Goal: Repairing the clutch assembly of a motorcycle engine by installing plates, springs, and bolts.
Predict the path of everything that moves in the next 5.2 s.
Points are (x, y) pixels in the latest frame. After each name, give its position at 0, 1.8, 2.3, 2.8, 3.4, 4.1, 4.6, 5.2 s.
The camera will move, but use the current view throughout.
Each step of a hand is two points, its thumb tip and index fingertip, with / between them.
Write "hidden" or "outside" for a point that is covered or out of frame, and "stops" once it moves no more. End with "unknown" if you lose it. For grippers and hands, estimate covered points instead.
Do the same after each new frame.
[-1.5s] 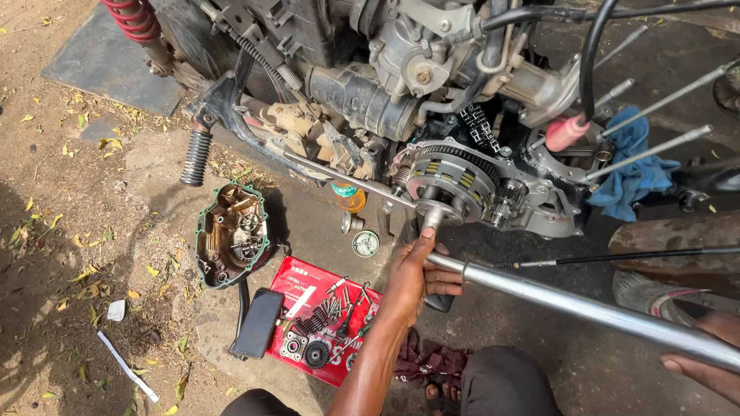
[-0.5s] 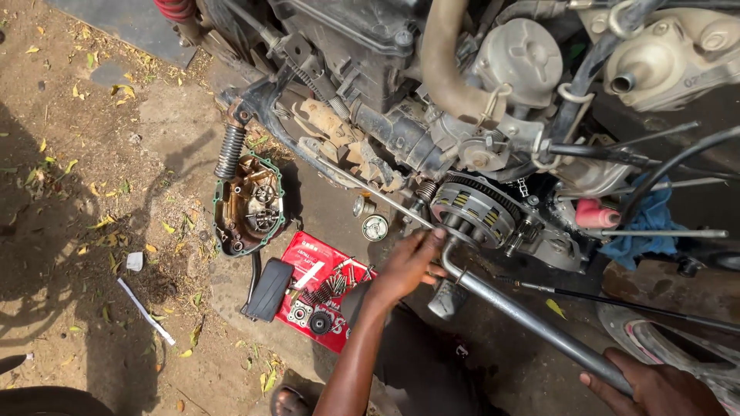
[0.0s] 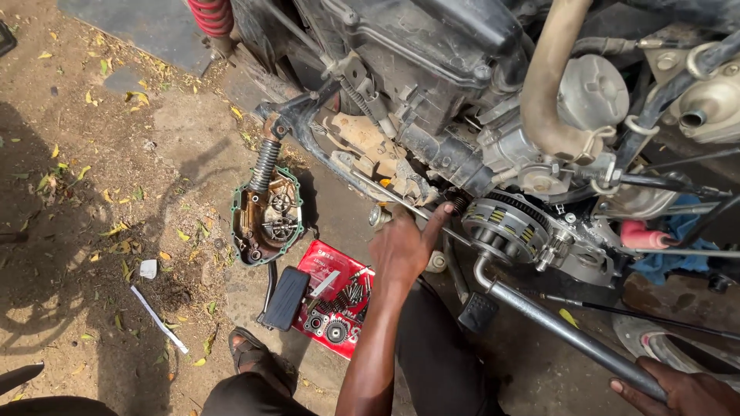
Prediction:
L-shaped socket wrench with steel pipe extension: (561, 329) hidden (551, 405) (540, 369) (526, 321) (566, 332) (541, 324) (577, 323)
flat steel clutch holding tool: (399, 201) (428, 186) (445, 193) (441, 209) (431, 203) (429, 214) (423, 212) (423, 212)
left hand: (447, 206)/(413, 239) (421, 160)/(378, 132) (417, 171)/(359, 141) (425, 185)/(371, 147) (432, 173)/(376, 131) (415, 168)/(376, 137) (469, 257)/(468, 272) (489, 253)/(498, 260)

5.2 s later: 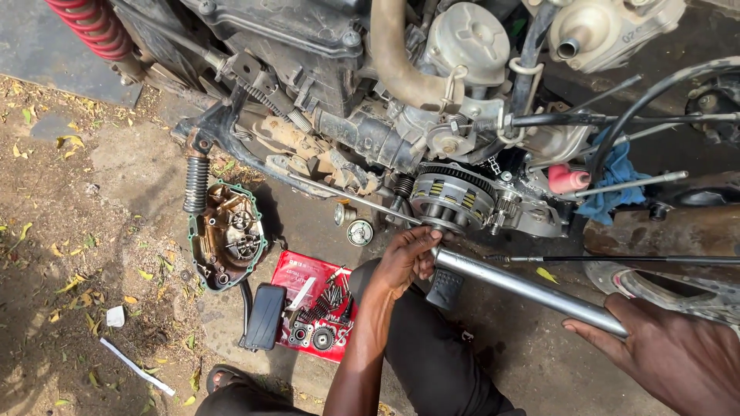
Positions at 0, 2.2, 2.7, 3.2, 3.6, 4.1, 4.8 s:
L-shaped socket wrench with steel pipe extension: (526, 289) (491, 297) (465, 269) (457, 270) (464, 267) (467, 279) (502, 355)
flat steel clutch holding tool: (364, 202) (375, 165) (362, 188) (365, 189) (360, 185) (358, 217) (389, 361)
left hand: (436, 234)/(446, 240) (367, 161)/(310, 125) (363, 171)/(298, 132) (374, 177)/(310, 140) (365, 179)/(292, 143) (390, 209)/(362, 195) (422, 324)/(410, 344)
right hand: (584, 333)/(621, 318) (570, 383)/(579, 382) (535, 329)/(533, 323) (516, 327)/(526, 328) (519, 312)/(525, 314) (516, 308)/(523, 303) (495, 368)/(497, 364)

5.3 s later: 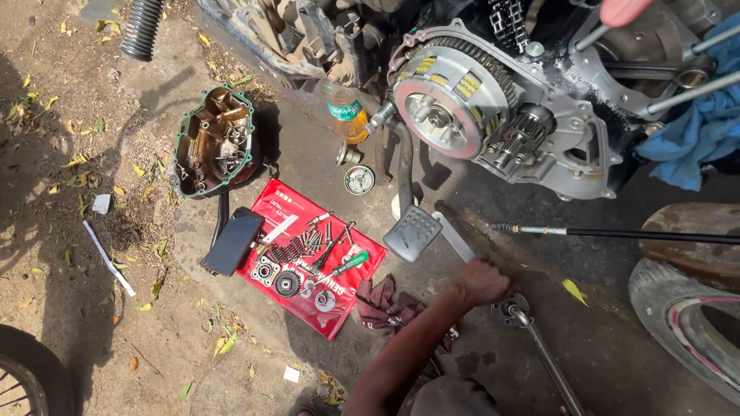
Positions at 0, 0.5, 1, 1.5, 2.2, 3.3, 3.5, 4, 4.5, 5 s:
flat steel clutch holding tool: (462, 250) (452, 264) stops
maroon rag: (391, 312) (420, 324) (364, 179) (365, 187) (371, 184) (384, 132) (376, 149) (392, 145) (408, 185) (352, 121)
left hand: (511, 288)/(485, 295) (411, 335)/(417, 324) (372, 167)/(365, 135) (405, 163)/(392, 136) (407, 182)/(413, 157) (404, 164)/(408, 130) (382, 178)/(372, 136) (398, 177)/(391, 122) (386, 190)/(386, 171) (391, 154)/(406, 118)
right hand: (534, 390)/(548, 382) (435, 310)/(431, 301) (452, 321)/(439, 305) (489, 253)/(488, 220) (440, 185)/(441, 180) (444, 183)/(443, 177) (446, 179)/(448, 173) (445, 184)/(443, 177) (440, 184)/(443, 180) (439, 189)/(437, 185)

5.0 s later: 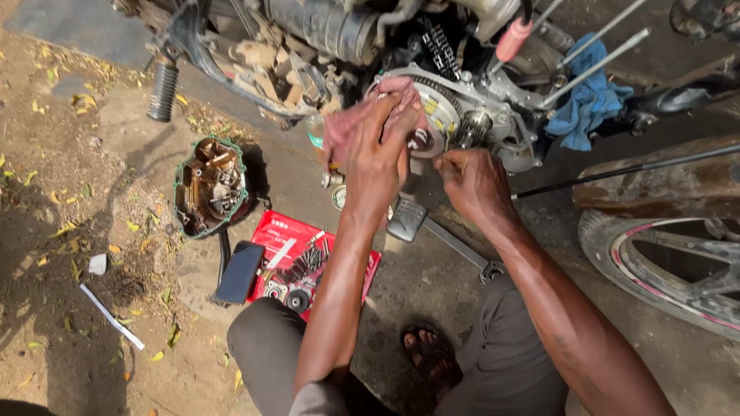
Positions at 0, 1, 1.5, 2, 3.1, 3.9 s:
maroon rag: (370, 119) (493, 279) (481, 302) (460, 265) (488, 193) (478, 159)
left hand: (401, 141)/(411, 109) (425, 138)/(411, 116) (427, 118)/(419, 112) (427, 136)/(420, 121) (415, 137)/(440, 88) (407, 129)/(437, 84)
right hand: (441, 166)/(438, 165) (521, 254)/(503, 241) (488, 282)/(479, 276) (467, 246)/(460, 245) (466, 166)/(484, 105) (470, 160)/(453, 89)

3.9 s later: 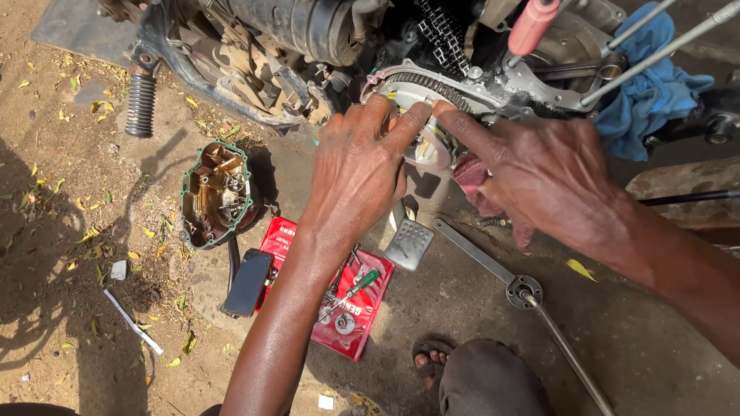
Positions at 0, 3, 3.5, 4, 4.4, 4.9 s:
maroon rag: (483, 191) hidden hidden hidden (399, 316) (412, 314)
left hand: (394, 157)/(424, 103) (435, 174)/(438, 162) (432, 169)/(423, 155) (424, 187)/(411, 185) (442, 307)/(426, 294) (330, 298)/(318, 275)

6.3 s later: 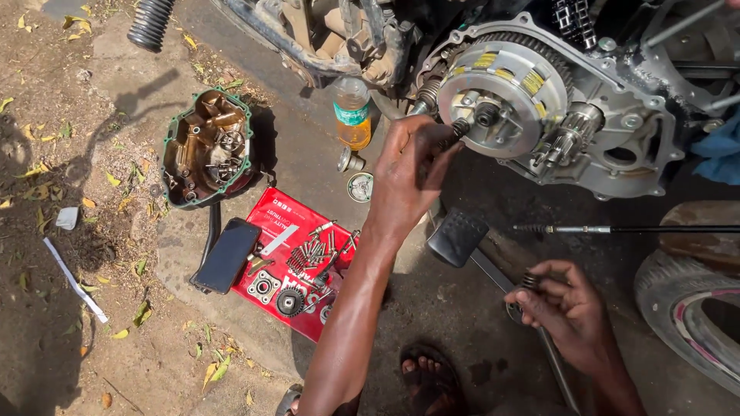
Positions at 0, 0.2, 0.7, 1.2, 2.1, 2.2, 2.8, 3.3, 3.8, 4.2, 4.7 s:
clutch coil spring: (454, 132) (478, 122) (450, 107) (450, 107) (450, 107) (450, 107) (450, 107) (450, 107) (450, 107) (450, 107) hidden
clutch coil spring: (528, 284) (544, 228) (517, 173) (488, 114) (488, 114) (488, 114) (488, 114) (488, 114) (488, 114) hidden hidden
clutch coil spring: hidden hidden hidden hidden hidden (331, 235) (368, 162) (453, 84) (459, 74) (459, 74) hidden
clutch coil spring: hidden hidden hidden hidden hidden hidden (369, 256) (411, 201) (502, 82) hidden hidden
square clutch lifter plate with bearing: (264, 287) (264, 287) (264, 287) (264, 287) (264, 287) (264, 287) (264, 287) (264, 287) (264, 287) (264, 287) (266, 228)
left hand: (460, 152)/(452, 133) (481, 142)/(467, 121) (335, 196)/(323, 189) (320, 264)/(308, 242) (329, 261)/(326, 233) (332, 255)/(332, 228) (368, 173)/(365, 141) (469, 100)/(443, 77) (420, 121)/(415, 116) (400, 141)/(395, 131) (280, 235)/(280, 226)
right hand: (524, 293)/(528, 273) (542, 245)/(547, 209) (479, 195)/(475, 170) (449, 174)/(451, 147) (341, 236)/(333, 232) (347, 230)/(338, 229) (371, 257)/(360, 243) (356, 251)/(348, 248) (501, 125)/(509, 107) (506, 119)/(507, 90) (400, 299)/(396, 284)

